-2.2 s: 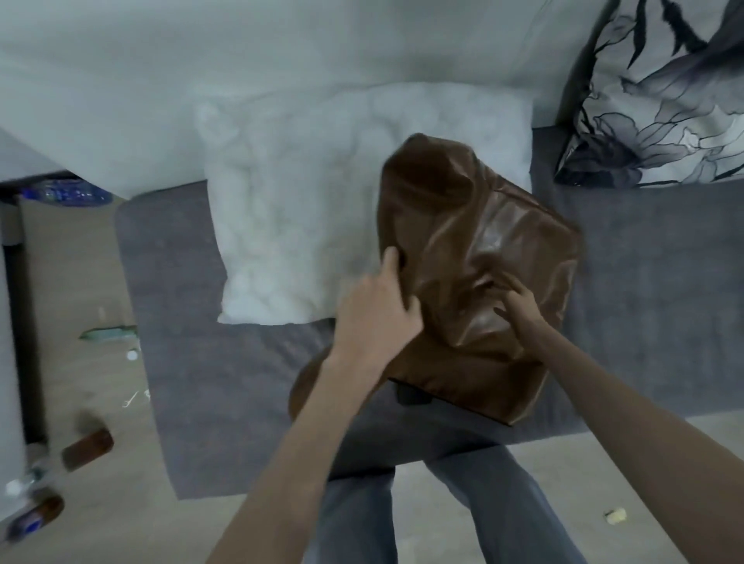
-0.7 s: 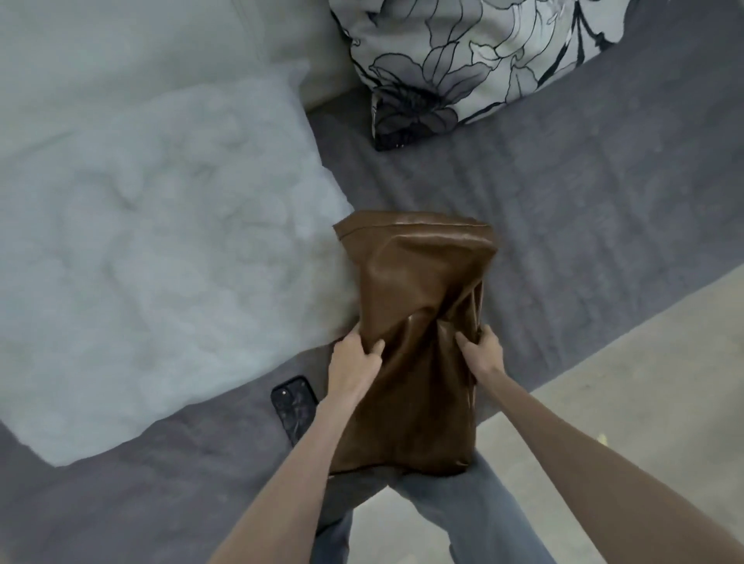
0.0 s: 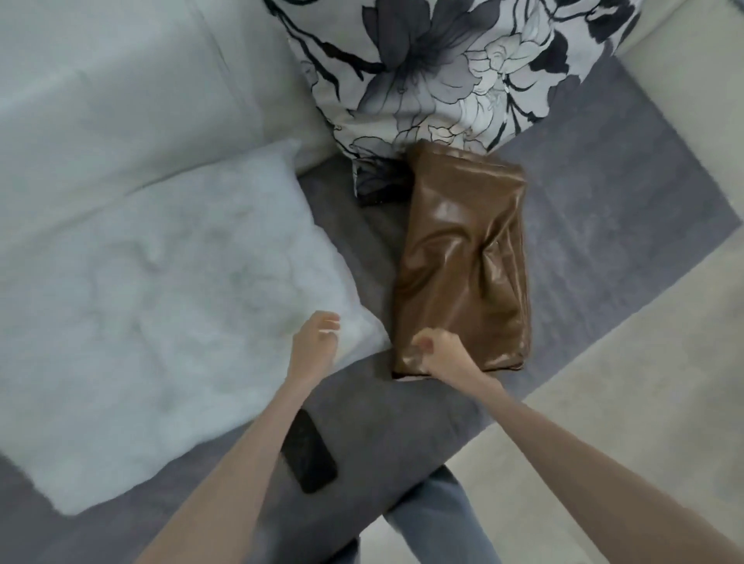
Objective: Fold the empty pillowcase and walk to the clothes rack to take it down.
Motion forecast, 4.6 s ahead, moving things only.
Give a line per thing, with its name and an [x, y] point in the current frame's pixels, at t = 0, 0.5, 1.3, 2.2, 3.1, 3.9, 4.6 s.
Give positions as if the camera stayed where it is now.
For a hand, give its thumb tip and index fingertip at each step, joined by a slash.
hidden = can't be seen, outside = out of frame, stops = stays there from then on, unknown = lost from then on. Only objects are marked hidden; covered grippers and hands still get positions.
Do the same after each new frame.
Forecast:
left hand: [329, 338]/[339, 323] outside outside outside outside unknown
right hand: [428, 359]/[415, 345] [217, 537]/[193, 549] outside outside outside unknown

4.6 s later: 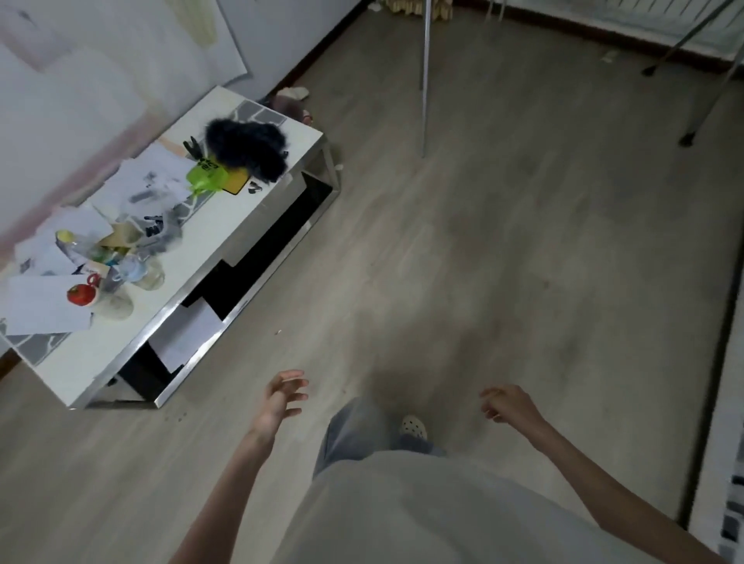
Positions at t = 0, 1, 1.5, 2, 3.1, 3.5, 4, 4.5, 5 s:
left hand: [296, 384]/[304, 376] [358, 93]/[365, 88] [411, 71]/[420, 71] [431, 74]/[435, 79] outside outside outside outside outside
right hand: [491, 405]/[478, 399] [460, 98]/[445, 88] [531, 155]/[521, 155] [563, 68]/[554, 67] outside outside outside outside outside

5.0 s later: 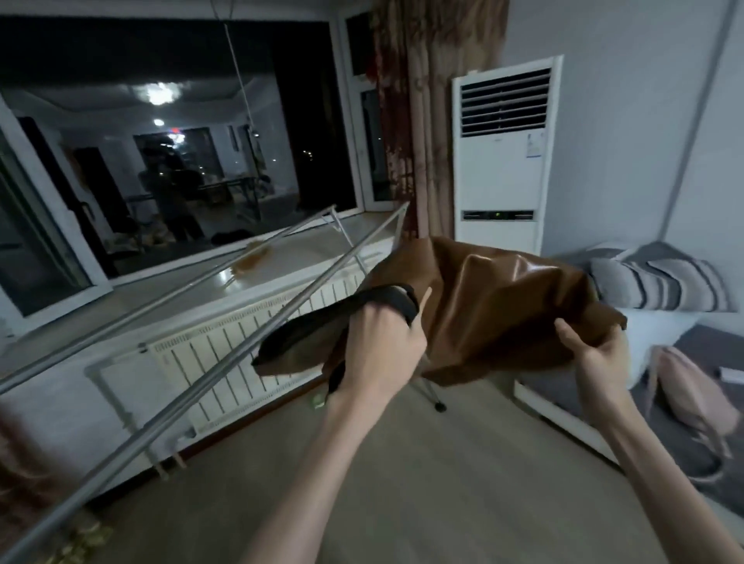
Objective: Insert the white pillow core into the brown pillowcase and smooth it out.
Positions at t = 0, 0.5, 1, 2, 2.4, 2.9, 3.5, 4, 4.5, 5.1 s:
brown leather pillowcase: [465, 312] outside hidden hidden hidden hidden hidden hidden hidden hidden
left hand: [426, 297]/[405, 324] outside unknown
right hand: [554, 321]/[567, 309] outside unknown

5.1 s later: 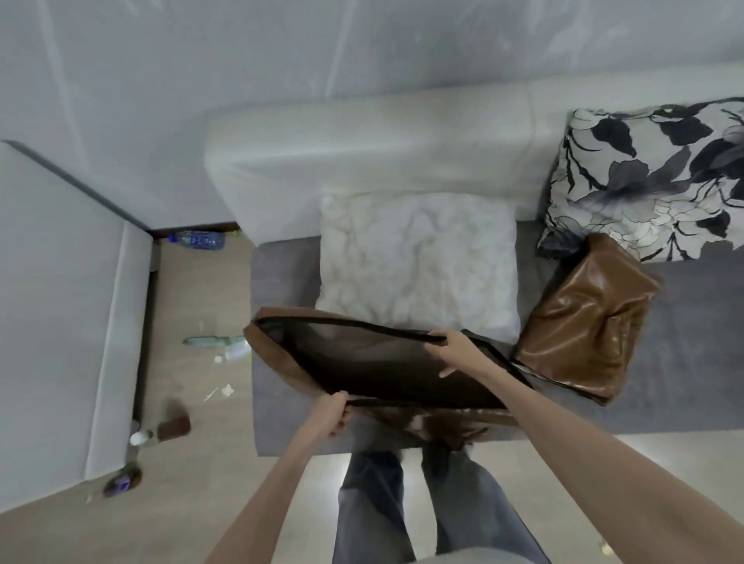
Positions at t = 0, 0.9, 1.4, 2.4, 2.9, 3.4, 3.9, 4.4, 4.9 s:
brown leather pillowcase: [389, 378] [397, 320] [393, 312] [400, 331] [400, 345] [402, 371] [376, 382] [367, 371] [368, 373]
white pillow core: [418, 265] [418, 265] [421, 242] [423, 190] [408, 174] [400, 251] [440, 300] [439, 296] [442, 289]
left hand: [341, 396]/[344, 411] [367, 330]/[363, 334] [363, 339]/[356, 327] [391, 329]/[364, 302] [392, 335]/[359, 307] [385, 346]/[346, 324] [368, 337]/[358, 310] [379, 323]/[361, 301] [351, 318]/[346, 309]
right hand: [424, 347]/[431, 334] [417, 242]/[424, 248] [418, 232]/[424, 207] [455, 177]/[446, 165] [460, 145]/[464, 139] [436, 233]/[439, 230] [470, 287]/[480, 279] [347, 267]/[346, 244] [371, 274]/[368, 272]

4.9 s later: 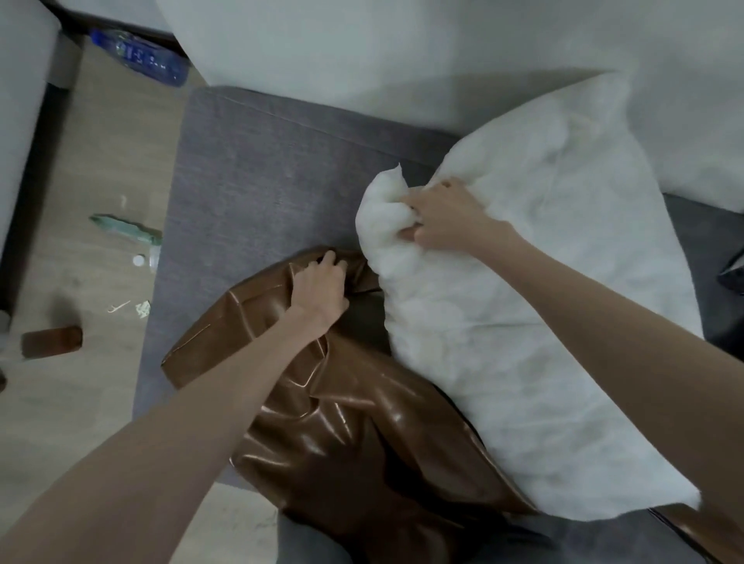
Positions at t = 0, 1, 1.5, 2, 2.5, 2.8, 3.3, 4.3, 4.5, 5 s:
brown leather pillowcase: [343, 407] [351, 389] [383, 376] [377, 391] [394, 408] [403, 421] [423, 444] [365, 396] stops
white pillow core: [546, 302] [537, 310] [525, 290] [531, 294] [541, 291] [542, 299] [543, 341] [500, 295] [505, 309] [520, 328]
left hand: [343, 290]/[341, 270] [377, 227]/[383, 235] [472, 309]/[468, 309] [503, 475]/[487, 442] [552, 465]/[572, 475] [577, 464]/[587, 441] [446, 323]/[440, 260] [357, 224]/[365, 215] [368, 223]/[347, 205] [411, 339]/[402, 356]
right hand: [411, 222]/[405, 214] [452, 220]/[447, 178] [481, 274]/[524, 216] [607, 412]/[634, 356] [553, 443]/[560, 454] [586, 445]/[576, 450] [566, 256]/[568, 222] [386, 280]/[394, 276] [387, 243]/[387, 248] [554, 297]/[557, 248]

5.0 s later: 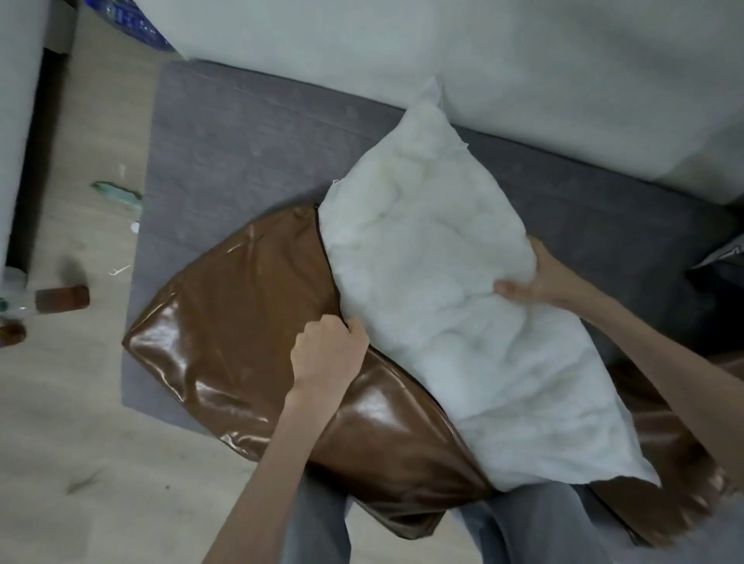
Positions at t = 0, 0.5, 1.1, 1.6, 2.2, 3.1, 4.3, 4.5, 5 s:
brown leather pillowcase: [296, 372] [325, 387] [350, 338] [378, 283] [380, 278] [387, 308] [392, 287] [393, 267] [406, 225]
white pillow core: [465, 314] [461, 291] [467, 49] [468, 436] [428, 467] [422, 490] [437, 426] [448, 410] [428, 399]
left hand: [347, 320]/[339, 335] [414, 309]/[417, 327] [284, 306]/[285, 403] [244, 459]/[265, 475] [332, 408]/[340, 407] [281, 429]/[284, 423] [499, 334]/[571, 316] [523, 287]/[591, 265] [582, 303]/[665, 275]
right hand: [488, 288]/[510, 237] [461, 292]/[466, 258] unknown

